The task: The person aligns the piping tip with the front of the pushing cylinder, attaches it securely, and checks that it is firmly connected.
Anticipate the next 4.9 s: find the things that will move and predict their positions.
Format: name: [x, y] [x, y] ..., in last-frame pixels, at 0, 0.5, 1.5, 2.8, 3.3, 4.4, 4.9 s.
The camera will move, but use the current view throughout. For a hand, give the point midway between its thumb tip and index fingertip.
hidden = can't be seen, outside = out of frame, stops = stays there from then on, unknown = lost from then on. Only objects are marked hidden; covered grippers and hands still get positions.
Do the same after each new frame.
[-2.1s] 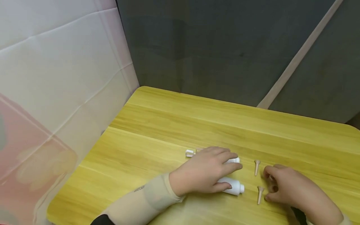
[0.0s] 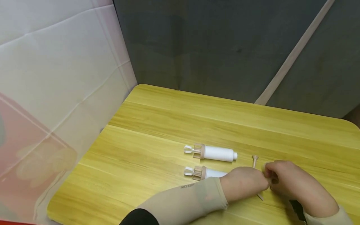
slender beige piping tip: [259, 196] [262, 189] [263, 169] [274, 174] [276, 171] [279, 169] [283, 166]
beige screw collar ring: hidden [271, 179] [271, 171] [267, 173] [268, 170] [270, 166] [272, 163]
left hand: [248, 184] [252, 182] [245, 170] [255, 171] [252, 168] [258, 167] [261, 165]
right hand: [262, 180] [263, 176] [260, 175] [259, 174] [259, 174] [261, 169] [264, 167]

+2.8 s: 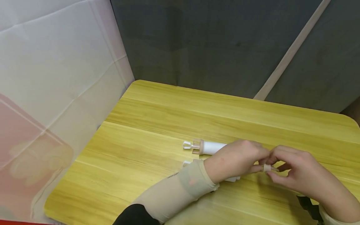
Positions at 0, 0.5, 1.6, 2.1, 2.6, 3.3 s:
slender beige piping tip: [273, 169] [275, 167] [278, 164] [282, 161] [284, 159] [282, 161]
beige screw collar ring: [267, 168] [269, 165] [271, 161] [273, 158] stops
left hand: [255, 166] [252, 163] [258, 162] [260, 161] [262, 159] [264, 158]
right hand: [259, 170] [259, 170] [262, 164] [264, 162] [267, 161] [267, 160]

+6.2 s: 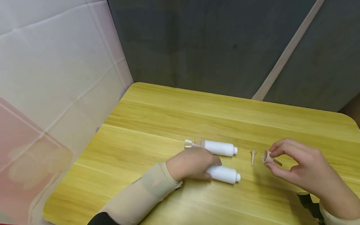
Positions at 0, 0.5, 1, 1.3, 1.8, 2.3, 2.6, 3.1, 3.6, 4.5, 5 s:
white pushing cylinder with plunger: [217, 173] [216, 172] [218, 161] [222, 154] [226, 155] [229, 159] stops
slender beige piping tip: [276, 162] [277, 161] [276, 162] [275, 163] [269, 165] [265, 168] [266, 168] [267, 168] [264, 168] [267, 166] [267, 165]
beige screw collar ring: [268, 157] [269, 156] [268, 157] [266, 158] [261, 161] [256, 164] [256, 165] [257, 165] [256, 166] [256, 164] [256, 163]
left hand: [206, 171] [206, 169] [208, 159] [211, 153] [213, 153] [216, 157] stops
right hand: [261, 162] [261, 160] [261, 161] [259, 162] [253, 164] [249, 168] [248, 168] [248, 166] [246, 163] stops

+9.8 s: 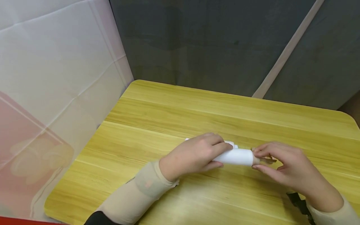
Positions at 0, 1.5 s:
white pushing cylinder with plunger: [231, 156] [224, 177]
slender beige piping tip: [267, 161] [253, 182]
beige screw collar ring: [256, 159] [246, 181]
left hand: [219, 156] [211, 176]
right hand: [246, 164] [237, 180]

